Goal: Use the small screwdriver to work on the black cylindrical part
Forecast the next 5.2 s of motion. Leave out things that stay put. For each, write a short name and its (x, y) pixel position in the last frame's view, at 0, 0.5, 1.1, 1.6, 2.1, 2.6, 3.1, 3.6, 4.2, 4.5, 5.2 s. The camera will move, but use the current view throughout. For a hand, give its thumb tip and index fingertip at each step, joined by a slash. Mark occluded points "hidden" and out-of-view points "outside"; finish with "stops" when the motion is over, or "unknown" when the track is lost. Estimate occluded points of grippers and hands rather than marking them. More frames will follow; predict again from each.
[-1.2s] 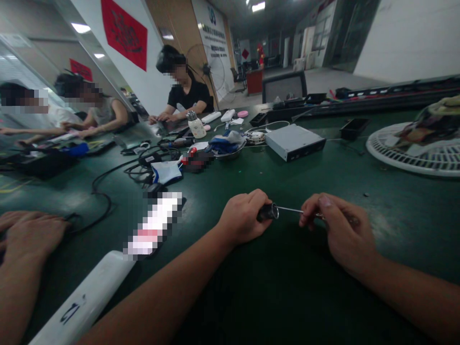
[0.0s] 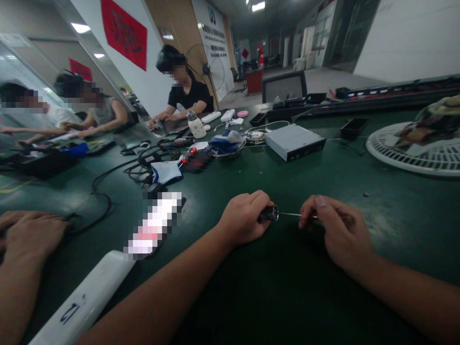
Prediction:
small screwdriver with amber handle: (315, 218) (313, 219) (311, 217) (311, 219) (310, 223) (318, 205) (301, 212) (307, 207) (311, 204) (308, 205) (315, 216)
black cylindrical part: (268, 214) (268, 214) (267, 214) (267, 214) (267, 214) (266, 206) (266, 203) (267, 207) (273, 220) (275, 221) (263, 207)
small dark round insert: hidden hidden hidden hidden hidden (296, 225) (291, 222) (288, 212) (282, 221) (283, 222) hidden
left hand: (268, 217)/(270, 210) (266, 216)/(271, 210) (264, 216)/(271, 210) (265, 216)/(271, 210) (265, 216)/(271, 210) (264, 213)/(269, 202) (265, 209)/(269, 198) (266, 215)/(273, 203) (278, 223)/(286, 212) (281, 224)/(290, 214) (263, 208)/(262, 203)
right hand: (314, 197)/(303, 219) (307, 202)/(298, 223) (307, 201)/(298, 221) (307, 205)/(299, 225) (306, 206)/(299, 229) (318, 195)/(300, 205) (294, 225)/(293, 223) (295, 217)/(299, 219) (290, 217)/(304, 217) (286, 220)/(298, 215) (316, 206)/(299, 219)

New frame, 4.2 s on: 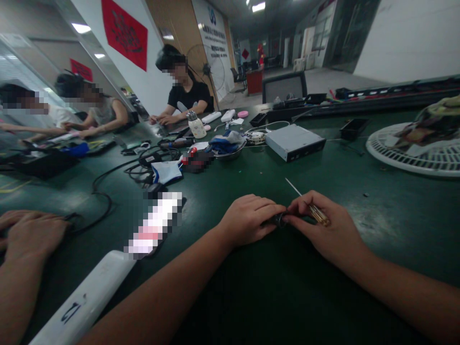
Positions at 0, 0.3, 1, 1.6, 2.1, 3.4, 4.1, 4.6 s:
small screwdriver with amber handle: (309, 204) (306, 205) (312, 216) (310, 215) (310, 216) (309, 222) (308, 217) (308, 216)
black cylindrical part: (272, 219) (274, 221) (262, 207) (263, 210) stops
left hand: (277, 223)/(285, 212) (280, 224)/(289, 214) (262, 208)/(261, 203) (264, 208)/(262, 206) stops
right hand: (289, 217)/(302, 216) (285, 220)/(297, 215) (313, 206)/(297, 219) (306, 209)/(295, 223) (306, 209)/(295, 223) (304, 214)/(295, 230) (304, 209)/(296, 226) (303, 209)/(294, 225)

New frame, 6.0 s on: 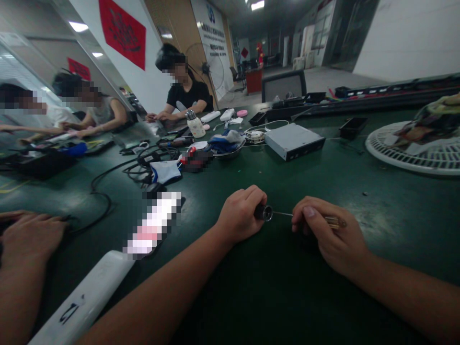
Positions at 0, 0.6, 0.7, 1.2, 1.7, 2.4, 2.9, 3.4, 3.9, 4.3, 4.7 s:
left hand: (261, 210)/(262, 207) (260, 211)/(262, 208) (260, 211)/(262, 208) (260, 210)/(263, 208) (261, 210)/(262, 207) (263, 214)/(261, 209) (267, 215)/(263, 207) stops

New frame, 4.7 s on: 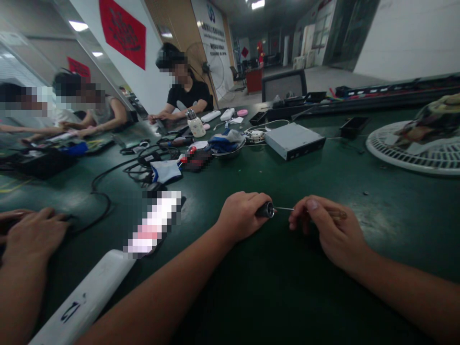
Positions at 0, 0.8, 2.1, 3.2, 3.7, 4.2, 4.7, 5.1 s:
small screwdriver with amber handle: (310, 212) (309, 217) (307, 214) (293, 217) (301, 203) (307, 199) (311, 200) (305, 202)
black cylindrical part: (265, 209) (266, 210) (265, 209) (257, 196) (263, 201) (269, 207) (272, 213) (273, 218)
small dark round insert: hidden hidden hidden (285, 229) (288, 215) (281, 209) (282, 213) (281, 218)
left hand: (270, 213)/(270, 205) (271, 212)/(270, 206) (266, 210)/(269, 204) (259, 198)/(257, 186) (268, 208)/(267, 195) (272, 216)/(274, 205) (278, 221)/(278, 209) (279, 222)/(284, 213)
right hand: (304, 201)/(293, 219) (301, 204)/(291, 226) (300, 204)/(290, 220) (284, 237)/(283, 230) (290, 218)/(293, 211) (286, 212)/(301, 209) (289, 213)/(304, 211) (285, 218)/(297, 211)

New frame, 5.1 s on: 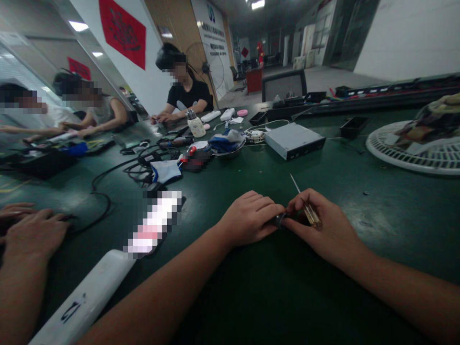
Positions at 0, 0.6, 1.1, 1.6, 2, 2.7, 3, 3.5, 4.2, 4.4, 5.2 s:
small screwdriver with amber handle: (305, 203) (309, 217) (310, 217) (310, 220) (310, 217) (312, 217) (310, 221) stops
black cylindrical part: (273, 219) (260, 198) (263, 203) (263, 202) (264, 204) stops
left hand: (279, 224)/(284, 214) (264, 203)/(263, 193) (267, 207)/(266, 200) (265, 206)/(265, 199) (267, 207)/(266, 201) stops
right hand: (285, 219)/(297, 212) (315, 206)/(289, 216) (311, 206)/(288, 216) (308, 208)/(290, 225) (307, 207)/(291, 222) (309, 206)/(294, 224) (306, 212)/(291, 228) (308, 206)/(296, 224) (307, 209)/(296, 227) (305, 210)/(294, 226) (306, 210)/(297, 230)

